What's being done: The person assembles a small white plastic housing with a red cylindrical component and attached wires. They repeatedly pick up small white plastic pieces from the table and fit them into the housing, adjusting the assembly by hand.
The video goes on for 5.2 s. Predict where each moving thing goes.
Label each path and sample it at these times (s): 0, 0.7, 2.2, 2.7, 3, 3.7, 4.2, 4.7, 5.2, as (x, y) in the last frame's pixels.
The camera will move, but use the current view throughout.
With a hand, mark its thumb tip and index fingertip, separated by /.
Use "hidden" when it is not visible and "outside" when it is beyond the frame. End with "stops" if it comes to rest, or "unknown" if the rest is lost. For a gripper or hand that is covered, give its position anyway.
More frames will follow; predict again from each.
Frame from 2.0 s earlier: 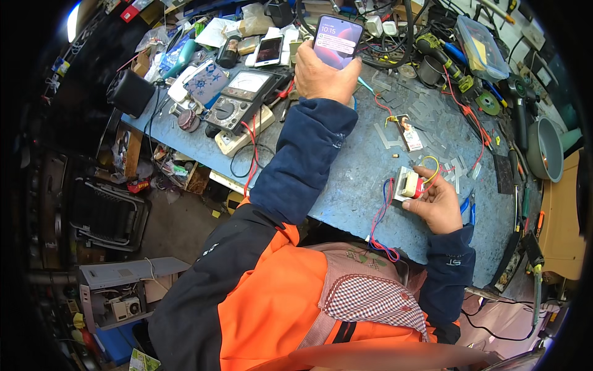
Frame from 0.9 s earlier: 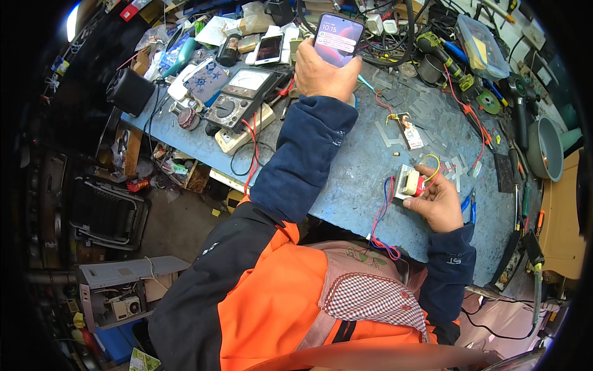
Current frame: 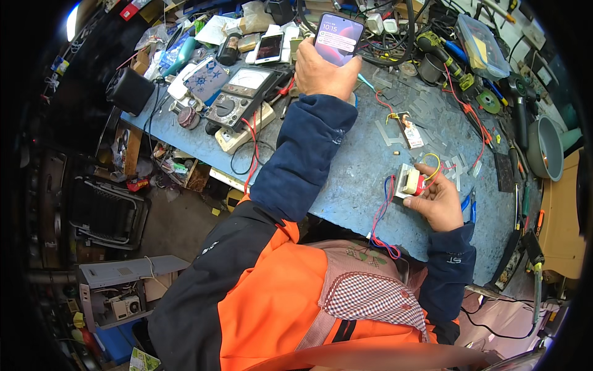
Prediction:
black smartphone: hidden hidden (338, 40) (338, 40) (338, 40) (339, 41) (339, 41) (339, 40) (312, 63)

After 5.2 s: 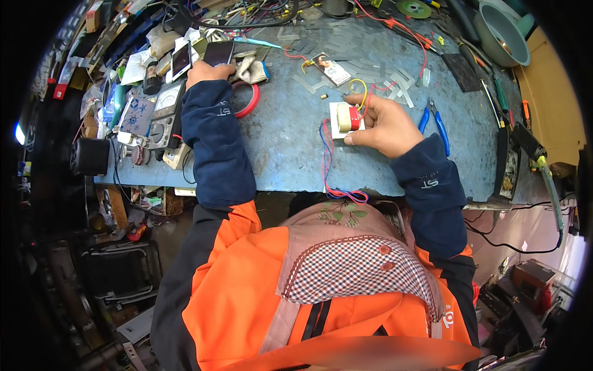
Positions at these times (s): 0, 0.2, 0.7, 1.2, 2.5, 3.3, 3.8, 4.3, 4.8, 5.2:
black smartphone: (219, 55) (223, 49) hidden hidden (218, 72) stops
thin E-shaped plate: hidden hidden hidden hidden hidden hidden hidden (400, 79) (416, 60) (373, 132)
left hand: (231, 67)/(206, 70) (234, 53)/(210, 45) (287, 44)/(303, 33) (287, 51)/(302, 34) (326, 120)/(317, 101) (342, 113)/(340, 107) (343, 117)/(340, 110) (344, 119)/(341, 112) (339, 117)/(336, 112) (335, 115)/(334, 110)
right hand: (349, 143)/(346, 105) (347, 140)/(342, 102) (342, 139)/(338, 101) (342, 139)/(338, 101) (350, 138)/(350, 101) (353, 138)/(343, 99) (388, 105)/(386, 85) (401, 94)/(413, 70) (418, 58)/(419, 54) (372, 130)/(364, 112)

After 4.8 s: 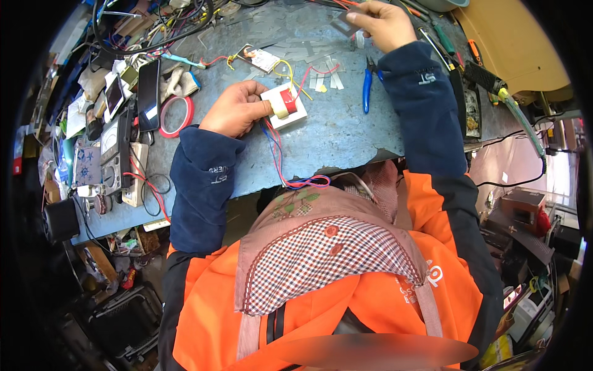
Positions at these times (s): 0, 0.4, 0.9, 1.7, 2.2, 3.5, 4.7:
small transformer with red coil and wires: (284, 104) (280, 104) (278, 104) (279, 106) (289, 105) (288, 109) (298, 104)
thin E-shaped plate: (346, 25) (317, 109) (308, 107) (296, 102) hidden hidden hidden
thin E-shaped plate: hidden hidden hidden hidden hidden (235, 33) (276, 116)
left hand: (277, 105)/(274, 100) (273, 103)/(272, 99) (274, 103)/(270, 101) (273, 104)/(272, 98) (280, 106)/(285, 93) (229, 41)/(229, 24) (267, 112)/(270, 97)
right hand: (347, 22)/(348, 18) (315, 107)/(302, 92) (300, 88)/(296, 79) (294, 124)/(277, 88) (297, 124)/(273, 86) (303, 125)/(284, 94) (308, 126)/(289, 90)

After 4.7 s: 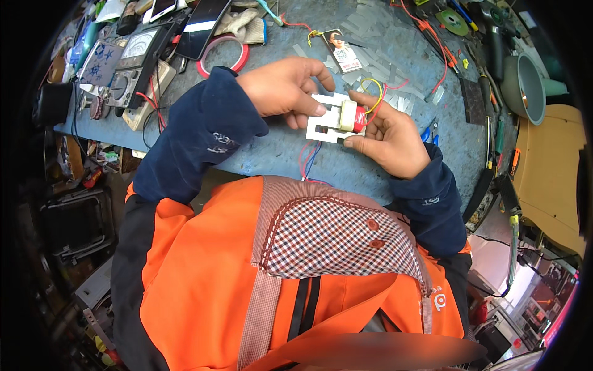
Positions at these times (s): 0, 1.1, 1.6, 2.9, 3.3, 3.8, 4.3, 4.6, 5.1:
small transformer with red coil and wires: (351, 117) (351, 119) (348, 117) (346, 118) (347, 121) (346, 119) (342, 119) (340, 118) (337, 116)
thin E-shaped plate: hidden hidden hidden hidden hidden hidden (393, 49) (416, 58) (361, 126)
left hand: (321, 111)/(329, 94) (335, 110)/(336, 95) (327, 142)/(341, 93) (336, 134)/(346, 95) (335, 142)/(341, 103) (335, 141)/(341, 101) (333, 142)/(340, 99) (332, 141)/(338, 98) (328, 141)/(337, 98)
right hand: (348, 143)/(349, 98) (348, 146)/(350, 98) (350, 144)/(352, 91) (367, 140)/(360, 105) (391, 29)/(403, 25) (387, 61)/(398, 44) (393, 60)/(407, 39) (416, 55)/(418, 45) (364, 123)/(363, 106)

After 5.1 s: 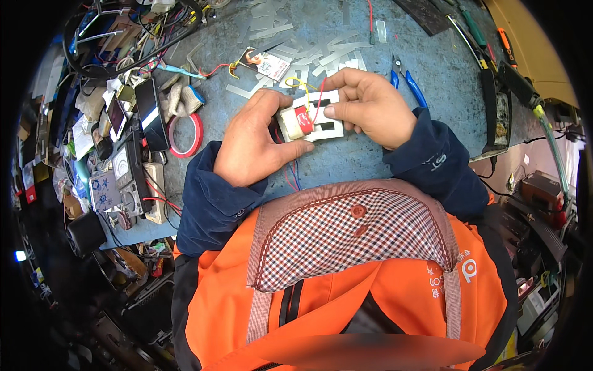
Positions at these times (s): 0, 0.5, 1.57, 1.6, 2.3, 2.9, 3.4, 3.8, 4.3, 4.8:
small transformer with red coil and wires: (298, 122) (300, 121) (300, 123) (299, 123) (298, 123) (300, 123) (304, 121) (306, 118) (312, 115) (305, 120)
thin E-shaped plate: hidden hidden hidden hidden hidden hidden (225, 53) (263, 125) (285, 125) (288, 125)
left hand: (305, 147)/(288, 105) (303, 150)/(290, 106) (243, 29)/(236, 18) (250, 25)/(240, 13) (262, 44)/(256, 20) (222, 37)/(223, 20) (216, 51)/(211, 58) (256, 135)/(261, 135) (278, 129)/(281, 140) (294, 145)/(281, 102)
right hand: (324, 112)/(317, 95) (315, 112)/(306, 91) (313, 145)/(297, 103) (313, 145)/(298, 103) (311, 144)/(295, 100) (314, 144)/(298, 102) (316, 143)/(299, 98) (318, 142)/(301, 99) (319, 141)/(302, 96) (327, 141)/(301, 91)

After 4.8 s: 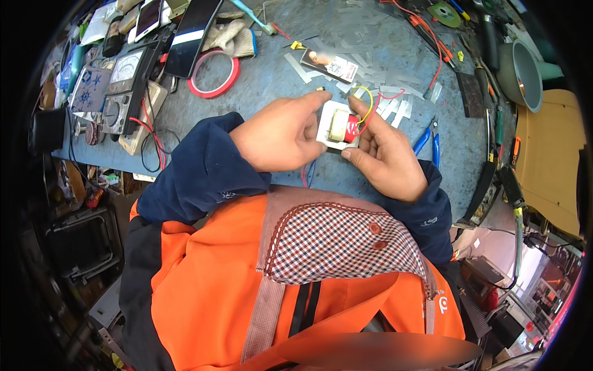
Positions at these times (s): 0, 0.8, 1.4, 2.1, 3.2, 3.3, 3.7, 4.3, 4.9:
thin E-shaped plate: hidden hidden (407, 137) (360, 134) hidden hidden hidden hidden hidden
thin E-shaped plate: hidden hidden hidden hidden hidden hidden (359, 15) (315, 123) (329, 127)
left hand: (321, 143)/(329, 99) (328, 153)/(349, 106) (329, 149)/(343, 106) (319, 150)/(333, 103) (326, 54)/(340, 30) (341, 22)/(358, 9) (341, 22)/(343, 7) (310, 110)/(303, 121) (328, 129)/(341, 100)
right hand: (349, 154)/(351, 100) (371, 45)/(364, 22) (415, 134)/(407, 103) (362, 137)/(367, 110) (338, 154)/(345, 109) (338, 155)/(345, 107) (340, 154)/(345, 110) (339, 153)/(347, 106) (348, 153)/(354, 99)

